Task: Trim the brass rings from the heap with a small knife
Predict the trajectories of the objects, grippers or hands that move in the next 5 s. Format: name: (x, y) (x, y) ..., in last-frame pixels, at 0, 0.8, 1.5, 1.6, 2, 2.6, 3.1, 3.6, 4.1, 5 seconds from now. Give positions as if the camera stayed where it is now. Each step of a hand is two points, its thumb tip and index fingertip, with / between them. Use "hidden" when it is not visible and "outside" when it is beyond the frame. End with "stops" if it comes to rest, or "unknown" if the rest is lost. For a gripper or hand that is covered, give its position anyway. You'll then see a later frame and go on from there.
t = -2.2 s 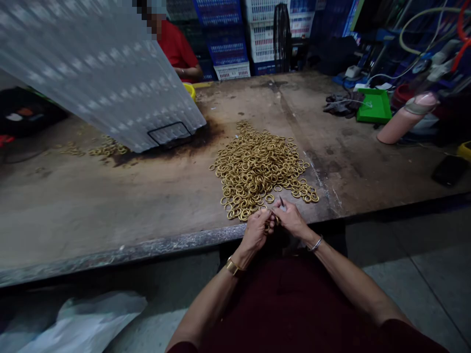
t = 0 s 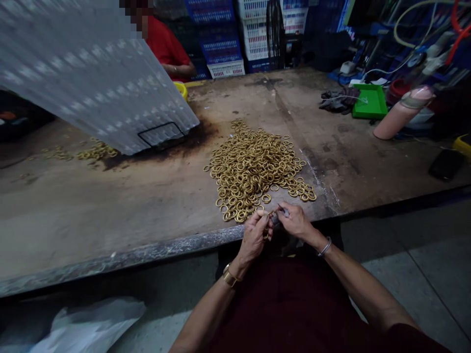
small knife: (282, 209) (270, 195) (276, 197) (276, 198) (277, 201) (278, 199) (272, 212) (271, 213) (275, 201) (273, 207)
bunch of brass rings: (266, 233) (260, 235) (258, 227) (260, 227) (261, 227) (263, 226) hidden hidden hidden (258, 229)
left hand: (268, 215)/(268, 218) (262, 216)/(262, 225) (260, 207)/(259, 208) (261, 205)/(262, 204) (263, 206)/(264, 209) (265, 209)/(266, 211) (265, 208)/(264, 211) (265, 208)/(265, 210) (267, 212)/(266, 215) (261, 208)/(260, 208)
right hand: (277, 213)/(275, 215) (269, 198)/(270, 194) (271, 200)/(269, 199) (271, 202)/(269, 201) (268, 202)/(269, 205) (269, 202)/(269, 207) (273, 215)/(269, 216) (274, 216)/(269, 216) (279, 209)/(274, 207) (265, 209)/(267, 213)

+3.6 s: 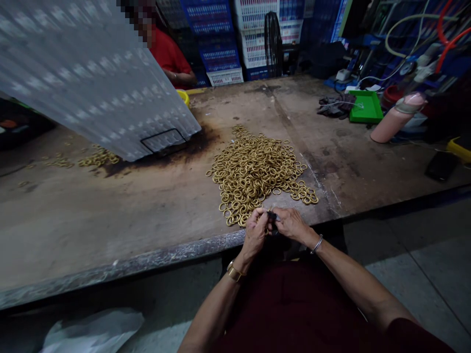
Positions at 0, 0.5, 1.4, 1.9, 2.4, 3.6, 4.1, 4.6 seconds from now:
small knife: (274, 217) (278, 205) (276, 210) (278, 207) (279, 207) (277, 218) (276, 191) (275, 194)
bunch of brass rings: hidden hidden (262, 232) hidden hidden (267, 235) (279, 255) hidden
right hand: (277, 219)/(272, 220) (282, 212)/(277, 210) (268, 212)/(270, 217) (270, 209)/(270, 213) (271, 211)/(275, 215) (281, 221)/(276, 220) (278, 197)/(279, 192) (278, 198)/(277, 194)

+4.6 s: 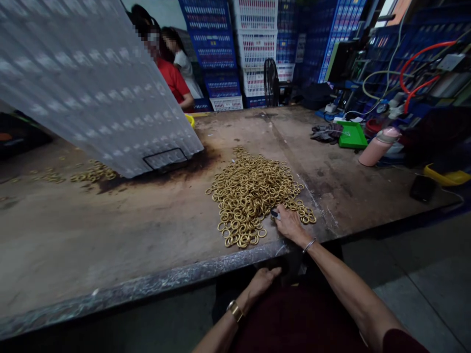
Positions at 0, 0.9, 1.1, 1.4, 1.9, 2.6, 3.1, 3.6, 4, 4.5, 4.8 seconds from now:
small knife: (274, 214) (278, 233) (281, 227) (274, 241) (273, 244) (264, 228) (279, 224) (291, 227) (289, 226) (280, 236) (277, 239)
brass ring: hidden (266, 239) (269, 240) (266, 238) (265, 239) (254, 249) hidden hidden hidden hidden hidden
brass ring: hidden hidden hidden hidden hidden hidden hidden (282, 239) (278, 236) (273, 235) (271, 238)
right hand: (278, 218)/(276, 213) (270, 237)/(273, 238) (273, 233)/(273, 237) (274, 245)/(271, 247) (275, 245)/(269, 245) (268, 233)/(264, 227) (271, 234)/(271, 232) (279, 232)/(281, 234) (278, 230)/(280, 235) (277, 240)/(276, 243) (279, 243)/(274, 245)

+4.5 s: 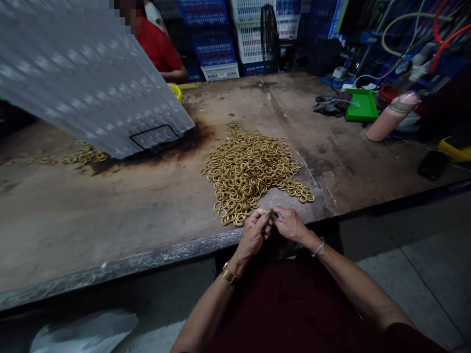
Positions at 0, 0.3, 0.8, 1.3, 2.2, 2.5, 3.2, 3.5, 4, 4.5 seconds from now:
small knife: (276, 215) (273, 218) (258, 202) (270, 196) (276, 207) (277, 206) (270, 218) (270, 218) (270, 196) (270, 191)
brass ring: (269, 214) (266, 217) (257, 229) hidden hidden hidden hidden hidden hidden hidden
bunch of brass rings: hidden hidden (255, 242) (251, 237) hidden hidden hidden hidden (253, 235) (250, 231)
left hand: (268, 214)/(267, 218) (266, 216)/(266, 220) (260, 226)/(259, 231) (255, 220)/(256, 223) (266, 217)/(268, 218) (266, 216)/(268, 224) (261, 215)/(264, 223) (262, 216)/(264, 224) (257, 218)/(257, 225) (252, 217)/(254, 221)
right hand: (273, 218)/(272, 221) (275, 221)/(271, 222) (260, 205)/(260, 202) (274, 201)/(271, 196) (265, 211)/(270, 215) (266, 211)/(270, 214) (273, 222)/(268, 224) (274, 221)/(267, 222) (273, 200)/(270, 195) (272, 195)/(269, 194)

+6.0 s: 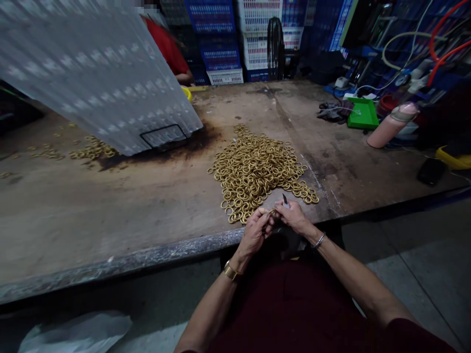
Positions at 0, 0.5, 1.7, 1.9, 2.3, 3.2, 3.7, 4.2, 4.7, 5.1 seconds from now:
small knife: (286, 201) (275, 215) (281, 207) (281, 207) (278, 207) (282, 208) (278, 189) (270, 183) (290, 192) (289, 194)
bunch of brass rings: hidden hidden hidden hidden (260, 231) (263, 229) (272, 250) hidden hidden hidden
left hand: (270, 213)/(268, 217) (269, 213)/(267, 217) (265, 213)/(263, 213) (267, 213)/(265, 216) (269, 211)/(266, 217) (272, 219)/(267, 223) (277, 245)/(273, 248) (282, 246)/(281, 248) (272, 212)/(272, 206) (277, 207)/(278, 200)
right hand: (275, 206)/(277, 210) (277, 219)/(273, 220) (271, 211)/(273, 214) (270, 211)/(273, 215) (269, 210)/(272, 213) (275, 209)/(277, 214) (274, 190)/(271, 185) (269, 187)/(267, 186) (281, 194)/(283, 196) (280, 202)/(282, 203)

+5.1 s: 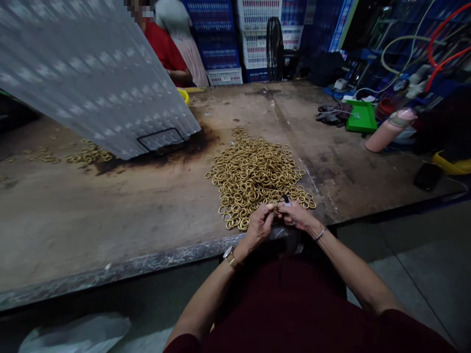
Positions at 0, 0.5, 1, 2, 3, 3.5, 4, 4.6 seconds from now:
small knife: (286, 200) (283, 204) (282, 209) (276, 196) (282, 202) (280, 210) (279, 203) (276, 198)
brass ring: (274, 208) (273, 211) (272, 211) (268, 221) hidden hidden hidden hidden
brass ring: hidden hidden hidden hidden (272, 209) (271, 211) (273, 216) (262, 229)
left hand: (274, 214)/(275, 207) (275, 213)/(275, 214) (272, 212)/(271, 216) (269, 217)/(270, 218) (273, 213)/(274, 212) (271, 212)/(269, 214) (271, 218)/(269, 222) (263, 213)/(265, 221)
right hand: (277, 209)/(279, 209) (272, 208)/(277, 212) (276, 210)/(275, 214) (277, 200)/(275, 196) (272, 207)/(274, 211) (276, 212)/(275, 216) (282, 209)/(277, 205) (278, 201)/(275, 199)

